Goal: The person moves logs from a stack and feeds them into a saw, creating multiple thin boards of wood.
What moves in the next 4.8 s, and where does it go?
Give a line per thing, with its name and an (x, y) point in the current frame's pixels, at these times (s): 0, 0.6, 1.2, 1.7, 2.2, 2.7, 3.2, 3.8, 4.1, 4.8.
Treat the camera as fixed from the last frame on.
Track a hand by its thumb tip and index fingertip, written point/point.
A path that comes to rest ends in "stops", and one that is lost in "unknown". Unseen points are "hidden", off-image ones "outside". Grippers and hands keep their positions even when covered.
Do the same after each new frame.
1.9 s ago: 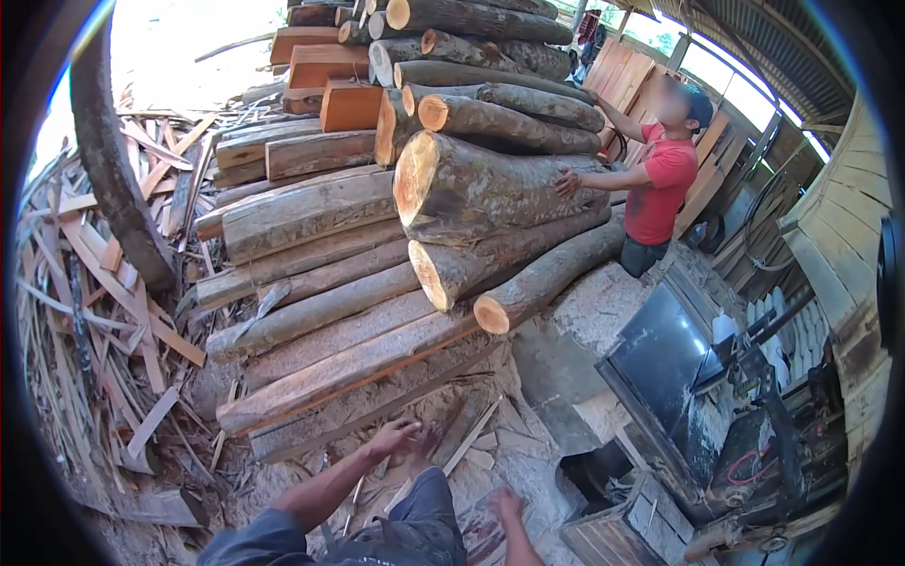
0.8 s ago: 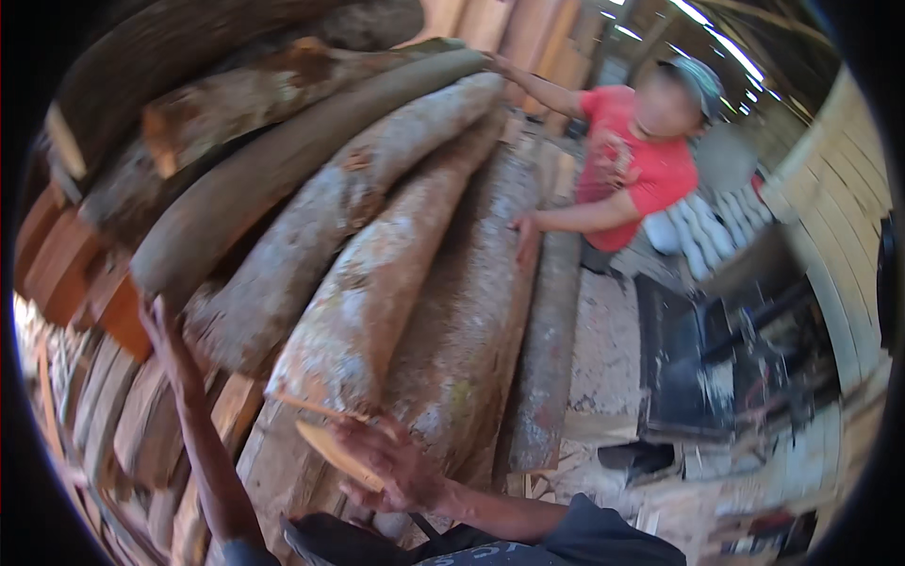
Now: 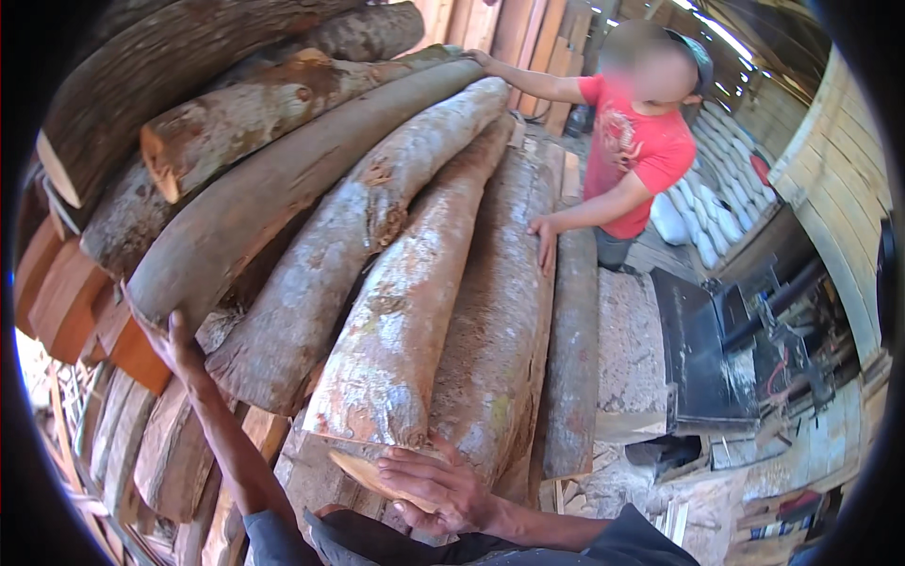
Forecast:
slender grey-barked log: (290, 163) (291, 154) (368, 114) (386, 110) (365, 117) (346, 140) (331, 162) (396, 156) (419, 148) (629, 375)
left hand: (176, 316)/(135, 289) (162, 291)/(120, 271) (316, 285)/(123, 96) (302, 338)/(104, 62) (249, 204)/(149, 101) (180, 317)/(121, 262) (148, 293)/(115, 285) (226, 361)/(117, 250) (243, 418)/(146, 293) (617, 565)/(593, 544)
right hand: (400, 502)/(390, 477) (403, 496)/(393, 478) (401, 504)/(398, 465) (412, 501)/(422, 451) (412, 493)/(411, 455) (404, 490)/(402, 457) (407, 490)/(409, 458) (413, 483)/(418, 447) (416, 461)/(425, 407) (681, 473)/(652, 477)

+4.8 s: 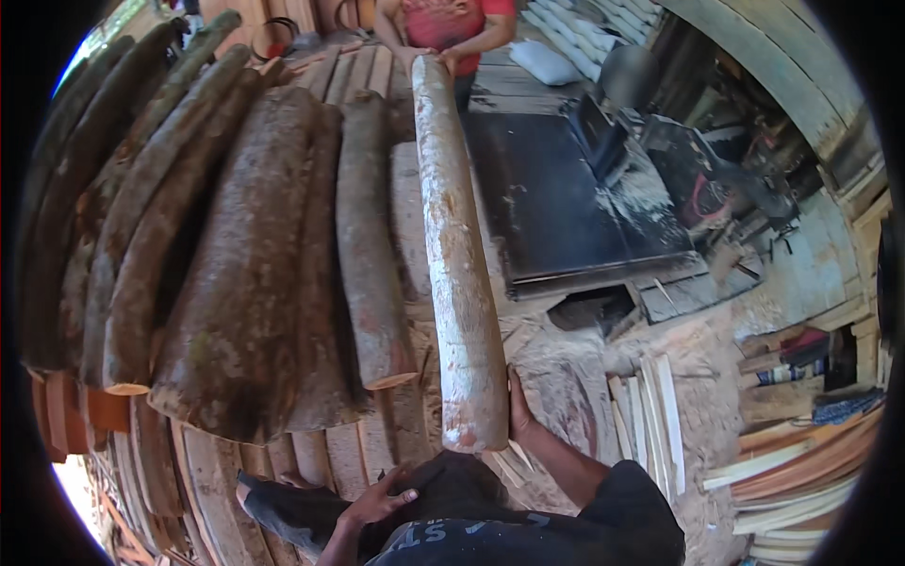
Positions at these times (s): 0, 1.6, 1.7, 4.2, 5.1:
slender grey-barked log: (455, 248) (476, 240) stops
left hand: (415, 495)/(404, 462) (610, 519)/(602, 524) (618, 508)/(610, 514) (570, 530)/(563, 528) (592, 357)/(581, 361)
right hand: (514, 367)/(477, 375) (636, 215)/(638, 200) (629, 198)/(627, 185) (649, 477)/(646, 474) (637, 322)/(623, 333)

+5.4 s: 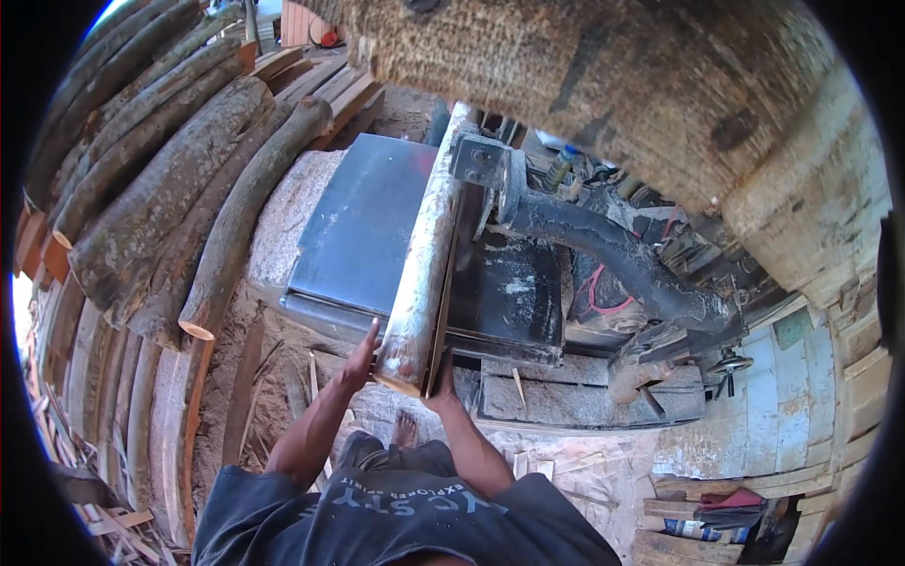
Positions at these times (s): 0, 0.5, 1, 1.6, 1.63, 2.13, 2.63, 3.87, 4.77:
slender grey-barked log: (428, 255) (419, 306) (399, 389) (384, 504) (385, 502) (407, 281) hidden (429, 230) (429, 230)
wide bark-backed slab: hidden hidden hidden (441, 487) (450, 481) (447, 455) outside hidden hidden
left hand: (376, 327)/(389, 342) (389, 442)/(377, 435) (375, 535)/(362, 515) outside outside (338, 353)/(357, 353) (471, 517)/(477, 508) (311, 543)/(310, 536) (379, 335)/(369, 320)
right hand: (450, 348)/(411, 346) (426, 443)/(394, 435) (412, 521)/(383, 511) outside outside outside outside (426, 527)/(427, 524) (451, 352)/(449, 352)

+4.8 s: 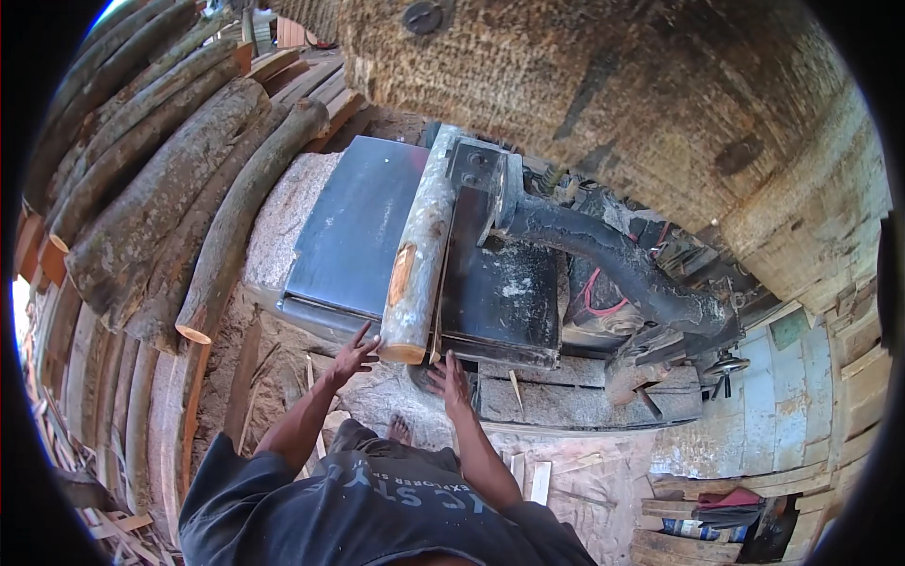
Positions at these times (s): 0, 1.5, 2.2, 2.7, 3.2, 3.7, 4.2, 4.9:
slender grey-barked log: (424, 238) outside (369, 558) (453, 297) (453, 297) (453, 297) (453, 297) (469, 292)
left hand: (377, 339)/(366, 324) outside/(328, 538) (369, 552)/(376, 539) (424, 403)/(436, 399) outside/(401, 557) (327, 560)/(322, 554) (335, 489)/(331, 484) (422, 364)/(408, 341)
right hand: (449, 356)/(447, 356) outside/(384, 554) outside outside outside outside (417, 489)/(421, 482) (461, 373)/(464, 364)

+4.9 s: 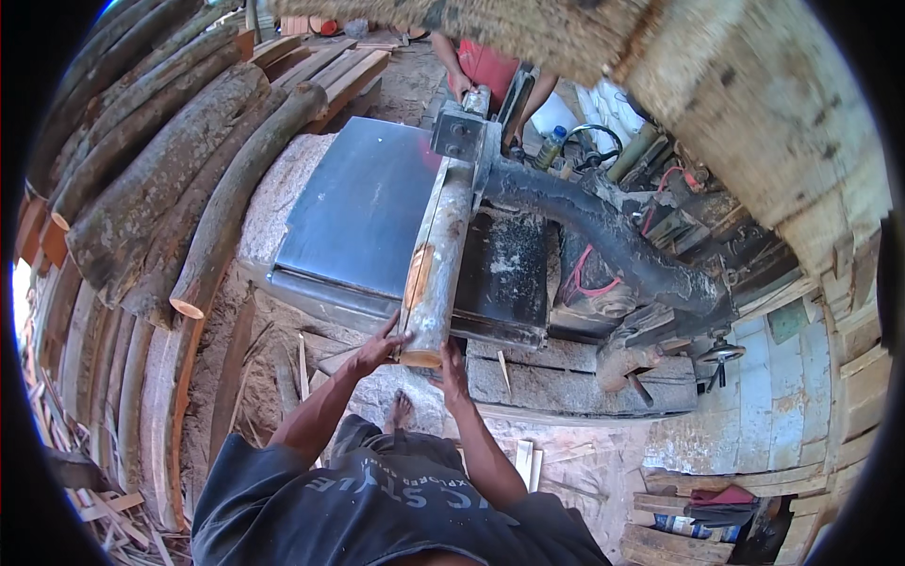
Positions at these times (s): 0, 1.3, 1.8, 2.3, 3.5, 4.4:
slender grey-barked log: (441, 248) (401, 490) (351, 560) (379, 292) (447, 138) (447, 138)
thin orange-faced slab: hidden hidden (329, 501) (318, 387) hidden hidden
left hand: (405, 334)/(394, 313) outside/(360, 532) outside (299, 508)/(317, 504) outside (340, 499)/(338, 497)
right hand: (444, 345)/(450, 339) outside/(413, 544) outside (362, 448)/(377, 435) outside (372, 494)/(368, 486)

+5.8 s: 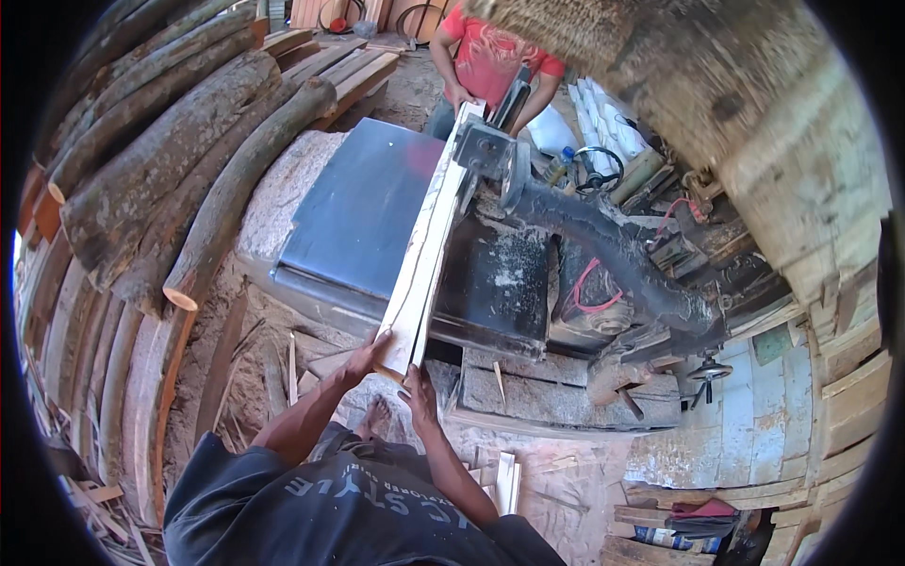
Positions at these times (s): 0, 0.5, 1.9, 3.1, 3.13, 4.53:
slender grey-barked log: (431, 241) (412, 290) (369, 472) (476, 200) (476, 200) (434, 263)
thin pale sawn board: (444, 252) (426, 306) (415, 477) hidden hidden hidden
left hand: (389, 339)/(394, 328) (367, 405)/(372, 389) (343, 565)/(343, 546) (272, 504)/(275, 497) (278, 504)/(279, 497) (388, 359)/(394, 343)
right hand: (415, 367)/(416, 361) (396, 434)/(398, 421) outside (426, 545)/(427, 539) (426, 540)/(427, 533) (410, 363)/(413, 354)

